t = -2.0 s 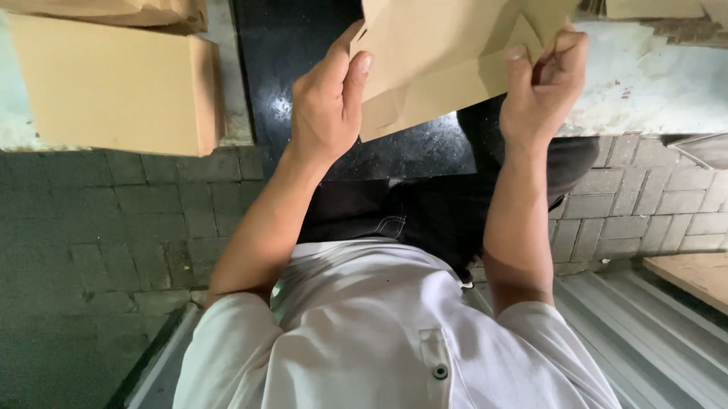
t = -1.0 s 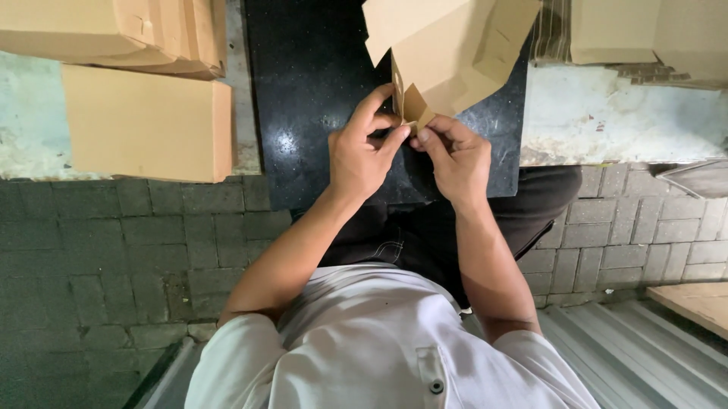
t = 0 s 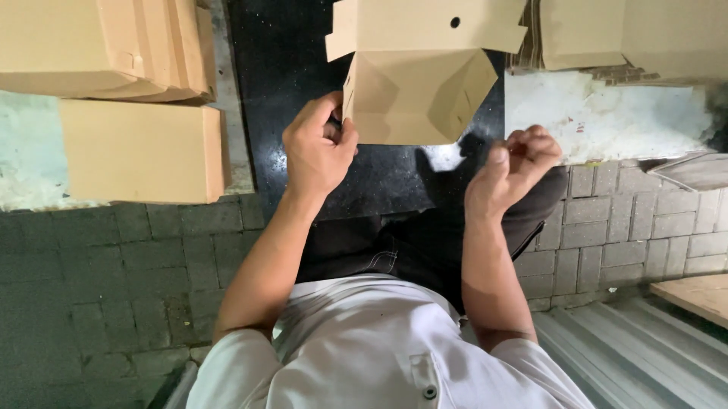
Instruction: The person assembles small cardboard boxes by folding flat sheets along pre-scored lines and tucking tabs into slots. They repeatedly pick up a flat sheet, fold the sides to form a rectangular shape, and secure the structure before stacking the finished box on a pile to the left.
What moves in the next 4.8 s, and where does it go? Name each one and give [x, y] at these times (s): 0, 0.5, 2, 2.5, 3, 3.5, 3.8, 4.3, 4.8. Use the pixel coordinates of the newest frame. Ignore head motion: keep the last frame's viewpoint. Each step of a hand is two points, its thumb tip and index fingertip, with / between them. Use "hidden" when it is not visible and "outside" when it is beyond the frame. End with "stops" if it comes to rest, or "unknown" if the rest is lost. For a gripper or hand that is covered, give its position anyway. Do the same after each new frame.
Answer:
small brown cardboard box: [415, 68] [407, 69] [367, 95] [425, 76] [435, 49] [463, 92] [482, 123] [486, 119] [437, 120]
left hand: [345, 122]/[349, 99] [442, 95]/[435, 64] [415, 121]/[428, 125] [408, 136]/[396, 117] [406, 103]/[340, 45] [428, 136]/[428, 136] [441, 139]/[438, 130] [453, 139]/[447, 133] [372, 89]/[374, 67]
right hand: [504, 148]/[534, 146] [421, 128]/[440, 90] [437, 124]/[433, 114] [461, 115]/[460, 93] [478, 113]/[495, 113] [467, 117]/[476, 112] [449, 126]/[462, 99] [460, 130]/[481, 104] [486, 129]/[521, 107]

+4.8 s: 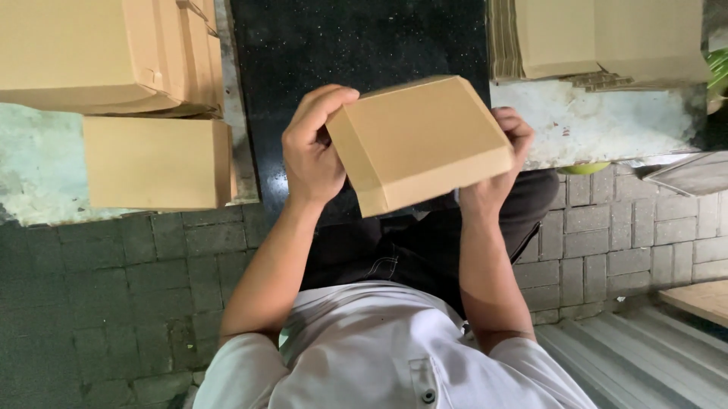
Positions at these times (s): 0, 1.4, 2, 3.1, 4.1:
small brown cardboard box: [419, 139] [370, 99] [358, 105] [362, 109] [438, 127]
left hand: [355, 113]/[356, 94] [417, 148]/[417, 146] [413, 147]/[416, 153] [410, 150]/[405, 162] [392, 139]/[379, 129]
right hand: [467, 146]/[499, 124] [434, 157]/[436, 156] [422, 159]/[428, 153] [400, 176]/[420, 146] [435, 182]/[433, 158]

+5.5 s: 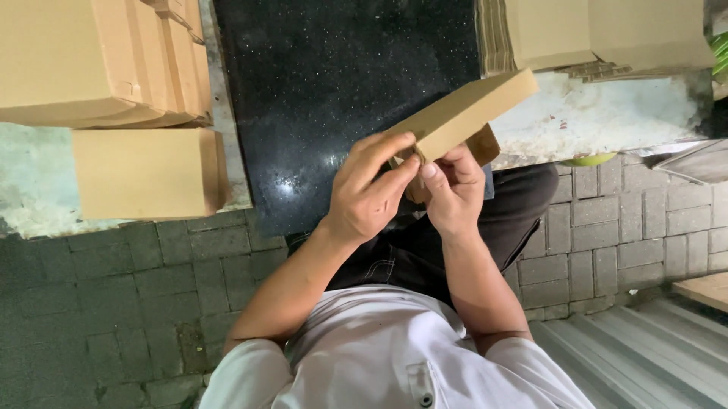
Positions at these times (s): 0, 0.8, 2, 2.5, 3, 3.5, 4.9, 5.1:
small brown cardboard box: [457, 125] [378, 116] [318, 135] [79, 172] [118, 155] stops
small brown cardboard box: [601, 33] [601, 33] [601, 33] [601, 33] [601, 33] [616, 6] [349, 89] [356, 70]
left hand: [413, 160]/[421, 159] [307, 133]/[297, 112] [335, 210]/[283, 172] [39, 232]/[55, 206] [133, 237]/[109, 211] [356, 185]/[368, 188] [427, 188]/[412, 173] [413, 179]/[409, 180]
right hand: [431, 163]/[433, 158] [467, 141]/[462, 120] [382, 279]/[375, 172] outside [497, 84]/[500, 61] [571, 56]/[543, 63] [430, 128]/[434, 128] [428, 122]/[433, 123]

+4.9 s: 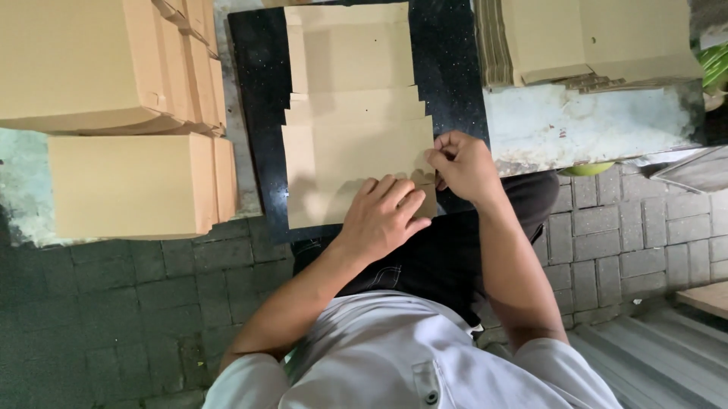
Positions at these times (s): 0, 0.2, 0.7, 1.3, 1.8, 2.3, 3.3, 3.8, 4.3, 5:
small brown cardboard box: [355, 119] [361, 100] [355, 92] [365, 93] [358, 100] [394, 100] [397, 96] [406, 98] [410, 99] [377, 124]
left hand: [431, 212]/[416, 197] [417, 202]/[413, 203] [390, 164]/[386, 166] [400, 163]/[396, 158] [386, 164]/[409, 148] [346, 162]/[332, 184] [387, 171]/[370, 146] [392, 170]/[378, 149] [389, 163]/[376, 159] [328, 174]/[330, 155]
right hand: [433, 152]/[436, 152] [430, 146]/[435, 147] [411, 162]/[422, 153] [401, 171]/[410, 163] [411, 158]/[427, 159] [442, 149]/[450, 128] [401, 169]/[404, 167] [396, 176]/[400, 164] [388, 181]/[392, 155] [413, 174]/[425, 121]

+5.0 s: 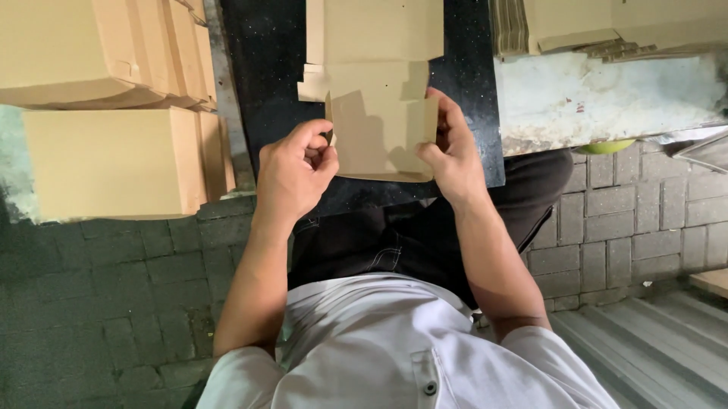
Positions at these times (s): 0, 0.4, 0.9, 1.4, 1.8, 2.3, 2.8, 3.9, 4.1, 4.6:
small brown cardboard box: [375, 91] [340, 103] [343, 100] [337, 111] [336, 112] [347, 118] [396, 107] [447, 108] [449, 120] [444, 127]
left hand: [328, 149]/[329, 128] [394, 88]/[382, 69] [393, 130]/[391, 128] [401, 142]/[403, 138] [386, 137]/[388, 130] [377, 146]/[360, 147] [384, 133]/[359, 136] [407, 158]/[411, 145] [418, 157]/[411, 153] [428, 155]/[420, 150]
right hand: [419, 149]/[433, 92] [398, 150]/[397, 112] [416, 124]/[415, 134] [401, 130]/[404, 140] [398, 136]/[405, 142] [390, 153]/[391, 131] [449, 126]/[440, 114] [460, 132]/[462, 127] [455, 150]/[437, 124] [396, 181]/[369, 155]

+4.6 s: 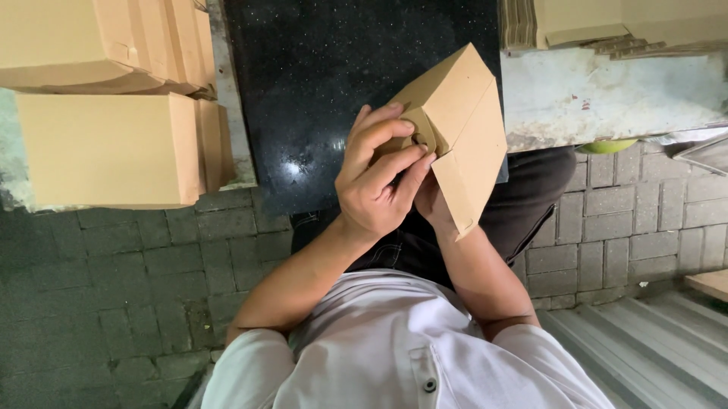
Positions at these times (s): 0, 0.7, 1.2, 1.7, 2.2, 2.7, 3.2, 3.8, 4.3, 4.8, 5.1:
small brown cardboard box: [453, 125] [463, 123] [442, 148] [382, 148] [409, 199] [439, 153] [404, 128] [402, 143] [386, 161] [385, 146] [384, 141]
left hand: [436, 155]/[429, 149] [446, 171]/[459, 147] [431, 182]/[434, 171] [347, 145]/[351, 122] [370, 167]/[358, 171] [414, 191]/[381, 161] [412, 190]/[394, 186] [427, 197]/[424, 188] [414, 206]/[403, 190] [394, 199]/[388, 178] [408, 184]/[385, 176]
right hand: [401, 179]/[374, 152] [379, 201]/[371, 166] [400, 188]/[407, 147] [513, 152]/[519, 107] [518, 187]/[466, 172] [477, 184]/[494, 182] [441, 208]/[440, 193] [449, 210]/[446, 197] [446, 229]/[436, 211] [432, 229]/[436, 205] [436, 214]/[446, 187]

